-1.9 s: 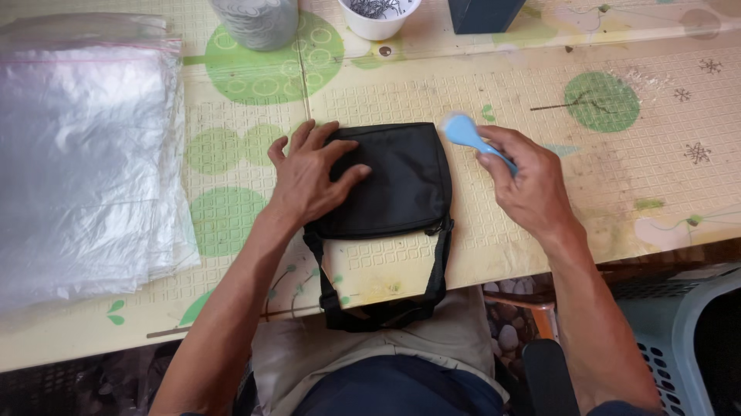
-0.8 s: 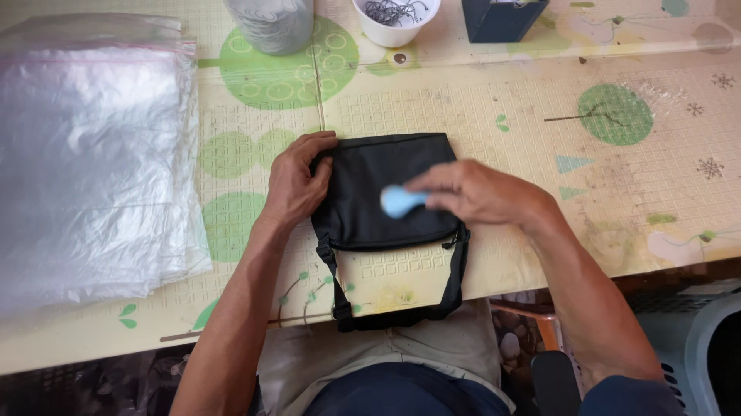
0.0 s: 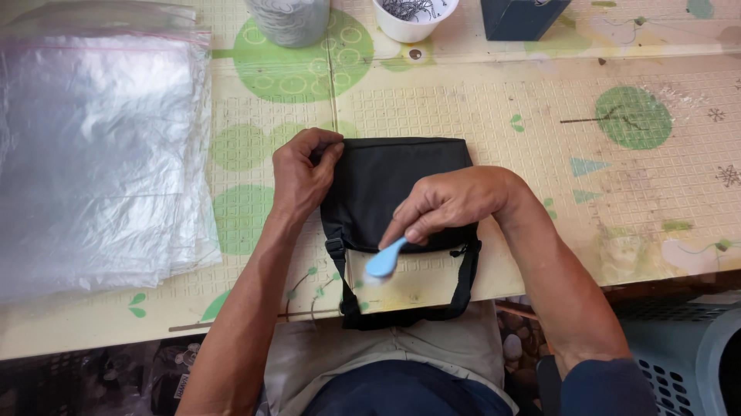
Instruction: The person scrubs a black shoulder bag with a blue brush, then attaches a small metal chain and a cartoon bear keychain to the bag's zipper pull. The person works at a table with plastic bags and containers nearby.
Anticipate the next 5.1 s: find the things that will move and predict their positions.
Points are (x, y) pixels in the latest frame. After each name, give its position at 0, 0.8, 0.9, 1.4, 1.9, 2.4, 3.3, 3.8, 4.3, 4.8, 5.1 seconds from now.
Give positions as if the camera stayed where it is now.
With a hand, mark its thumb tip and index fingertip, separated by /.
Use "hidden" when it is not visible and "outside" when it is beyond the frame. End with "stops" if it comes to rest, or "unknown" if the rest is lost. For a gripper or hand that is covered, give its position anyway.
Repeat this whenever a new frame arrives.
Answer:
black shoulder bag: (391, 191) (393, 208) (395, 212) (388, 193) (390, 218) (399, 212) (394, 194) (394, 193) (397, 191) (400, 192) (403, 179)
blue brush: (391, 251) (349, 188) (353, 196) (358, 254) (373, 197) (444, 154) (433, 172) (391, 256) (363, 237) (499, 213) (381, 194)
left hand: (339, 147)/(342, 140) (300, 118)/(315, 110) (302, 120)/(316, 108) (357, 158)/(345, 132) (313, 119)/(326, 113) (372, 174)/(365, 148) (372, 143)/(372, 134) (370, 139)/(370, 136) (372, 144)/(374, 137) (373, 146)/(375, 138) (324, 117)/(338, 82)
right hand: (403, 240)/(380, 253) (362, 192)/(338, 180) (367, 196)/(344, 186) (370, 243)/(350, 246) (395, 200)/(378, 201) (453, 174)/(449, 168) (449, 186)/(427, 174) (409, 250)/(382, 250) (382, 237)/(352, 230) (530, 235)/(506, 204) (403, 208)/(382, 184)

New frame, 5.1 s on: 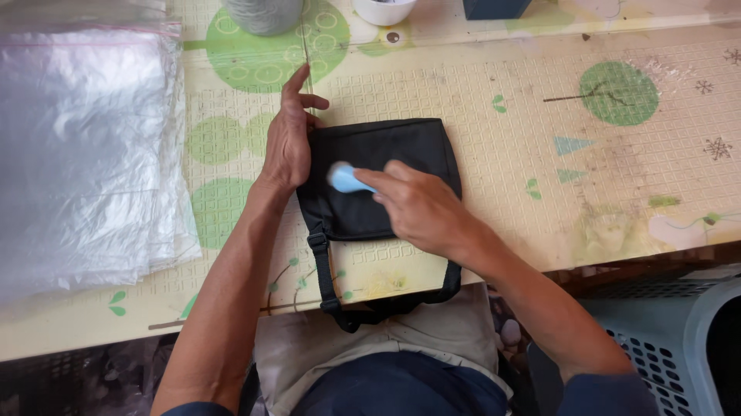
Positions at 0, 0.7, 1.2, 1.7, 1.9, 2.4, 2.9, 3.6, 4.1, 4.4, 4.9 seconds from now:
black shoulder bag: (379, 164) (386, 178) (385, 178) (385, 180) (387, 179) (380, 180) (453, 98) (382, 185) (383, 193) (378, 174) (380, 170)
blue brush: (357, 180) (475, 129) (429, 242) (465, 231) (559, 213) (504, 176) (528, 171) (368, 168) (340, 185) (365, 132) (380, 209)
left hand: (290, 103)/(307, 67) (365, 139)/(357, 106) (362, 135)/(360, 115) (362, 140)/(361, 118) (364, 142)/(359, 118) (479, 207)/(448, 179) (490, 172)/(472, 129) (348, 223)/(296, 192) (356, 223)/(310, 209) (363, 226)/(315, 188) (365, 223)/(333, 181)
right hand: (381, 194)/(358, 170) (488, 147)/(471, 123) (457, 250)/(427, 233) (496, 253)/(469, 228) (573, 236)/(565, 202) (509, 196)/(513, 169) (532, 190)/(528, 181) (392, 187)/(373, 159) (357, 180)/(334, 183) (388, 140)/(365, 135) (402, 199)/(379, 201)

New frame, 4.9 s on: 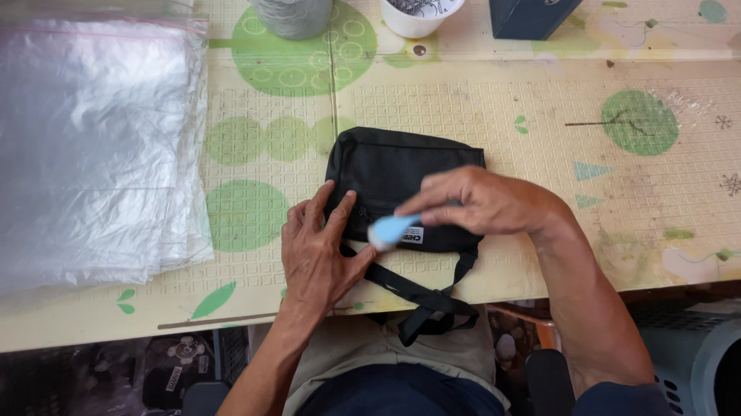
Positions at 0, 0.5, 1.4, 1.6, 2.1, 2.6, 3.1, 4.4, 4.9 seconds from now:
black shoulder bag: (401, 187) (402, 189) (403, 189) (400, 189) (395, 187) (399, 188) (403, 191) (391, 210) (397, 195)
blue brush: (398, 226) (445, 151) (490, 201) (494, 207) (392, 211) (366, 224) (550, 220) (349, 150) (392, 136)
left hand: (382, 238)/(353, 195) (390, 237)/(349, 196) (392, 238)/(349, 200) (392, 239)/(346, 194) (393, 245)/(338, 196) (386, 259)/(313, 178) (391, 256)/(323, 185) (366, 225)/(324, 225) (357, 205)/(320, 213)
right hand: (422, 218)/(398, 218) (463, 160)/(447, 152) (524, 203)/(497, 193) (510, 208)/(492, 204) (410, 214)/(394, 203) (386, 231)/(371, 218) (570, 248)/(568, 233) (360, 159)/(353, 158) (403, 147)/(395, 132)

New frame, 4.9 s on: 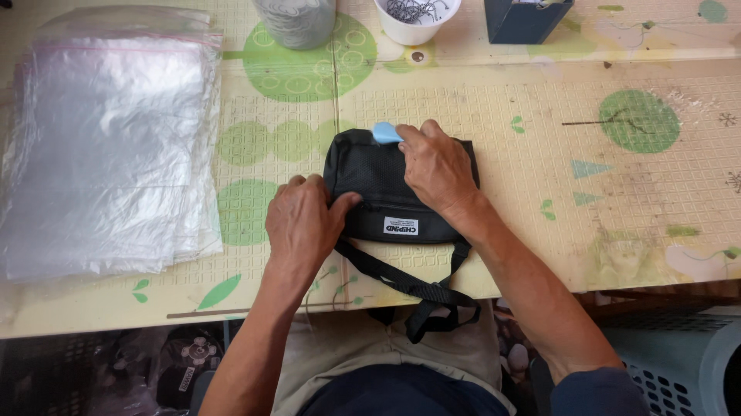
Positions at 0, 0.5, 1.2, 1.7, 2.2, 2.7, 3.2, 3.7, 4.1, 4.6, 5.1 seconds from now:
black shoulder bag: (396, 190) (400, 188) (402, 210) (404, 188) (407, 184) (432, 181) (427, 190) (420, 199) (412, 179) stops
blue brush: (391, 134) (392, 133) (338, 153) (378, 116) (506, 137) (486, 145) (487, 209) (467, 230) (490, 242) (480, 228) (443, 237)
left hand: (358, 199)/(323, 206) (341, 149)/(335, 145) (367, 187)/(349, 161) (387, 177)/(344, 142) (405, 186)/(348, 149) (457, 194)/(434, 146) (436, 176)/(433, 145) (430, 184)/(430, 151) (407, 221)/(402, 217) (412, 211)/(408, 212) (415, 200)/(400, 208)
right hand: (402, 144)/(395, 130) (405, 142)/(398, 130) (353, 153)/(338, 144) (394, 115)/(379, 110) (521, 132)/(511, 132) (500, 155)/(486, 147) (508, 228)/(494, 203) (491, 250)/(477, 222) (500, 270)/(501, 236) (496, 230)/(503, 232) (458, 253)/(448, 235)

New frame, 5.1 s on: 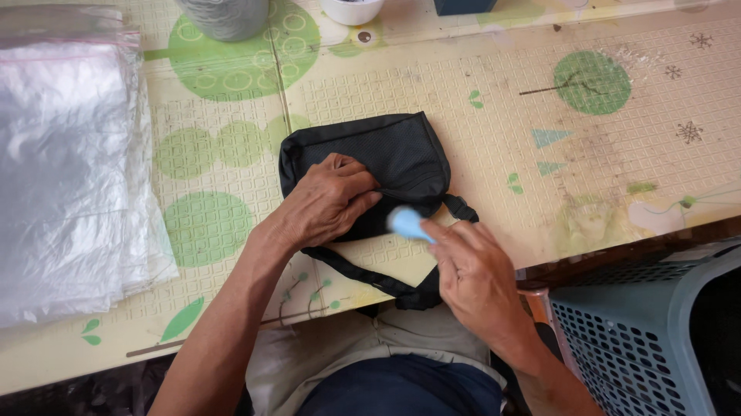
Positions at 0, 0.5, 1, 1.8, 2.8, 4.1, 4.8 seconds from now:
black shoulder bag: (380, 168) (378, 168) (377, 170) (376, 176) (353, 165) (359, 172) (349, 142)
blue brush: (415, 228) (334, 240) (510, 229) (422, 229) (476, 190) (473, 214) (479, 184)
left hand: (381, 193)/(367, 202) (379, 188)/(362, 197) (375, 202)/(368, 195) (341, 157)/(374, 183) (433, 193)/(437, 182) (436, 213)/(453, 185) (421, 177)/(443, 148)
right hand: (433, 243)/(420, 226) (348, 256)/(337, 228) (532, 265)/(520, 228) (443, 255)/(429, 230) (485, 207)/(485, 183) (479, 237)/(492, 231) (480, 197)/(493, 190)

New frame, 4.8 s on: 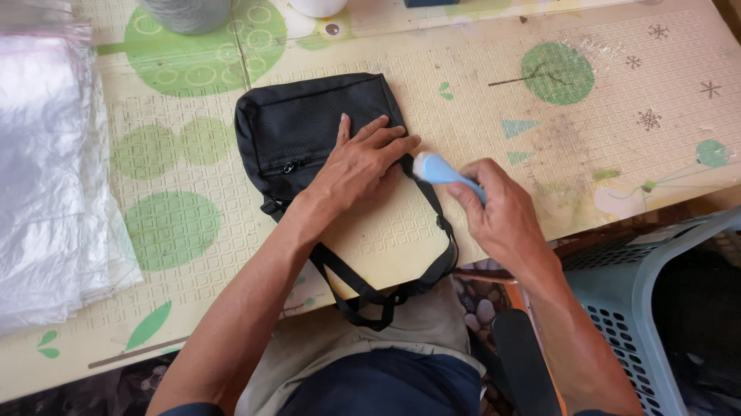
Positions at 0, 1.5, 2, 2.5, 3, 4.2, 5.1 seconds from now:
blue brush: (447, 174) (481, 222) (479, 183) (459, 170) (389, 153) (386, 158) (350, 217)
left hand: (392, 170)/(412, 140) (414, 183)/(413, 163) (449, 189)/(428, 182) (365, 166)/(381, 155) (341, 156)/(353, 151) (359, 151)/(375, 159) (357, 179)/(375, 156)
right hand: (448, 187)/(461, 180) (494, 224)/(482, 215) (484, 193)/(482, 178) (471, 184)/(465, 168) (402, 167)/(396, 147) (402, 174)/(396, 149) (354, 219)/(336, 204)

